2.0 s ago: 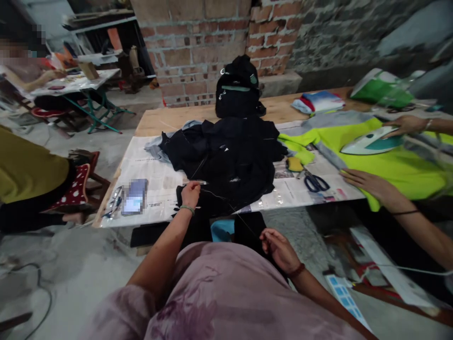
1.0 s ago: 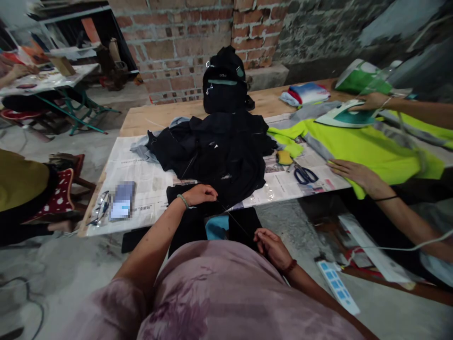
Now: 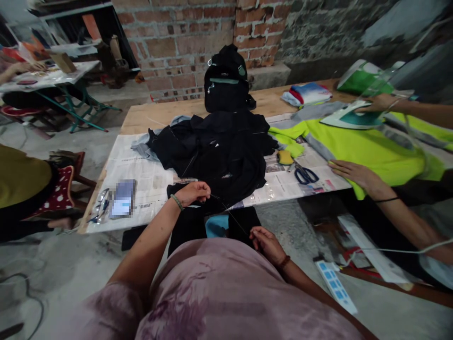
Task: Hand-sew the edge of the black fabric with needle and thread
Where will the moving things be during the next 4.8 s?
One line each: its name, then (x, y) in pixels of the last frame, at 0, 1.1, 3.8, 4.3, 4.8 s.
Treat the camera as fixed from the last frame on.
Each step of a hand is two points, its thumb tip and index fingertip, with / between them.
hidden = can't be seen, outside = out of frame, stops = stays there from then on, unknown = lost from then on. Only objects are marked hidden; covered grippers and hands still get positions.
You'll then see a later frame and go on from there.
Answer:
sewing needle with thread: (250, 235) (250, 235) (252, 236) (276, 245) (300, 255)
left hand: (211, 194)/(210, 193) (220, 198)/(217, 199) (215, 192)/(212, 188) (217, 209)/(217, 204) (207, 204)/(210, 201)

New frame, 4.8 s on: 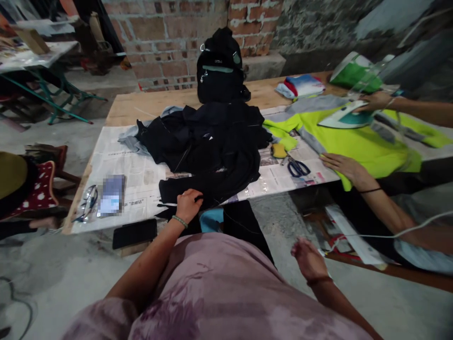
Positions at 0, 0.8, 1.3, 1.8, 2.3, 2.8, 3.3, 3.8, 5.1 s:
sewing needle with thread: (292, 246) (239, 190) (242, 187) (242, 188) (242, 187) (242, 186) (231, 192) (233, 187) (218, 200)
left hand: (201, 199)/(204, 196) (176, 213)/(177, 212) (173, 213)/(177, 211) (173, 198)/(177, 198) (172, 192)/(177, 190) (164, 208)/(174, 202) (211, 199)/(214, 192) (211, 198)/(212, 197) (211, 196)/(211, 194)
right hand: (298, 239)/(299, 241) (241, 187)/(239, 188) (243, 185)/(242, 186) (243, 185)/(241, 185) (243, 184)/(242, 184) (244, 182)/(243, 183) (233, 191)/(230, 189) (236, 185)/(234, 185) (221, 205)/(219, 207)

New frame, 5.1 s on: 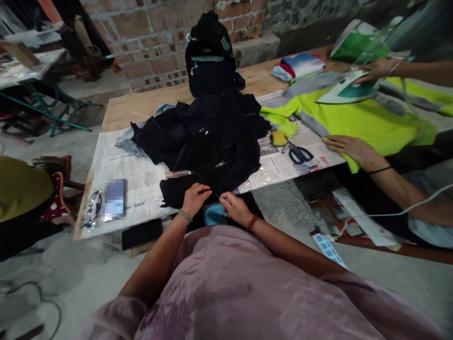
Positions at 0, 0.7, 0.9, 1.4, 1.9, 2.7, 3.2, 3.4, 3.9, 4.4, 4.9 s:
sewing needle with thread: (218, 195) (217, 194) (218, 194) (216, 191) (217, 191) (218, 191) (215, 190) (215, 188) (210, 179) (208, 183) (206, 181)
right hand: (221, 200)/(220, 202) (221, 196)/(218, 199) (221, 196)/(219, 200) (218, 194)/(217, 197) (218, 193)/(217, 197) (220, 193)/(218, 197) (217, 192)/(216, 193) (218, 193)/(218, 197) (223, 183)/(221, 185) (208, 183)/(207, 184) (208, 181)/(206, 183)

